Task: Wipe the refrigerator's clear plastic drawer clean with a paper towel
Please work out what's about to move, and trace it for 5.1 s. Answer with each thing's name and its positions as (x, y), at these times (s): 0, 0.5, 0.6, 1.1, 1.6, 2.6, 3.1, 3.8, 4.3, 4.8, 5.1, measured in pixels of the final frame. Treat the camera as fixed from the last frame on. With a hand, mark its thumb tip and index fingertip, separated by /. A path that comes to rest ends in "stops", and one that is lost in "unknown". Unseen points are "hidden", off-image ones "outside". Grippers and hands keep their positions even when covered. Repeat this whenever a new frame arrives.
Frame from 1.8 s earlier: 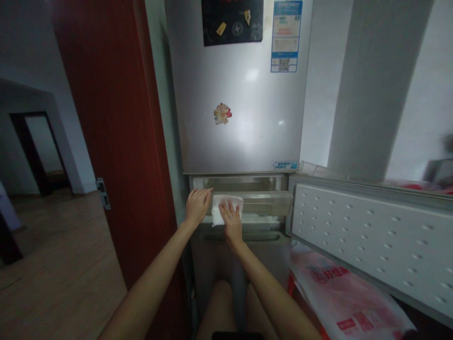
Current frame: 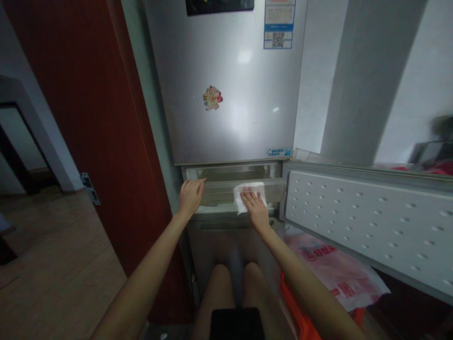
white paper towel: (249, 196) (249, 195) (249, 196) (251, 208) (249, 199) (242, 195) (219, 198) (249, 197) (225, 196) (228, 199) (251, 200)
right hand: (247, 204)/(240, 193) (248, 205)/(241, 194) (248, 204)/(240, 193) (252, 216)/(246, 204) (252, 205)/(244, 194) (245, 203)/(236, 193) (216, 205)/(208, 197) (254, 211)/(242, 194) (227, 207)/(216, 193) (229, 208)/(220, 201) (252, 208)/(242, 200)

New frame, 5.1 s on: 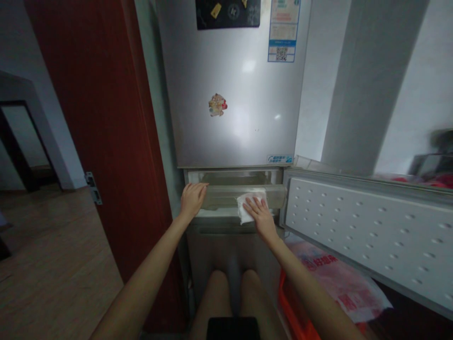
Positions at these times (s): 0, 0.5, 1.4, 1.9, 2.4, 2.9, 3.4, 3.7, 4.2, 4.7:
white paper towel: (252, 205) (244, 201) (253, 217) (293, 208) (281, 210) (281, 208) (274, 200) (270, 194) (266, 189) (264, 185)
clear plastic fridge drawer: (236, 195) (237, 196) (236, 195) (236, 197) (237, 198) (237, 197) (236, 191) (236, 189) stops
left hand: (205, 188)/(210, 185) (206, 188)/(210, 185) (206, 190)/(210, 184) (202, 200)/(202, 188) (209, 217)/(202, 200) unknown
right hand: (252, 213)/(243, 205) (246, 214)/(234, 197) (261, 229)/(249, 213) (295, 223)/(294, 204) (282, 228)/(278, 205) (284, 224)/(277, 203) (276, 215)/(271, 195) (271, 208)/(267, 189) (268, 200)/(264, 185) (266, 195)/(261, 182)

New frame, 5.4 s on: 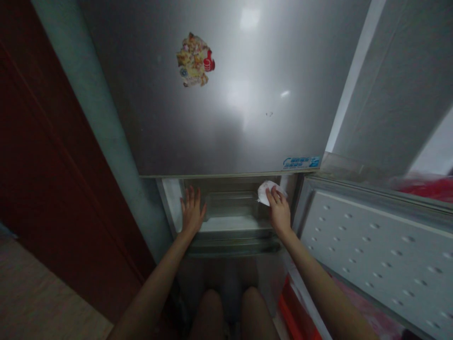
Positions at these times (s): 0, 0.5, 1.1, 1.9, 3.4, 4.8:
white paper towel: (270, 193) (270, 191) (260, 212) (251, 206) (252, 224) (257, 266)
clear plastic fridge drawer: (231, 197) (231, 197) (230, 200) (230, 200) (230, 211) (230, 232)
left hand: (205, 204)/(199, 189) (203, 207)/(201, 191) (221, 213)/(224, 208) (216, 211)/(216, 205) (209, 217)/(213, 219) (202, 243)/(207, 250)
right hand: (274, 205)/(267, 190) (278, 203)/(269, 192) (266, 211)/(262, 208) (257, 206)/(255, 202) (258, 222)/(257, 218) (268, 262)/(261, 253)

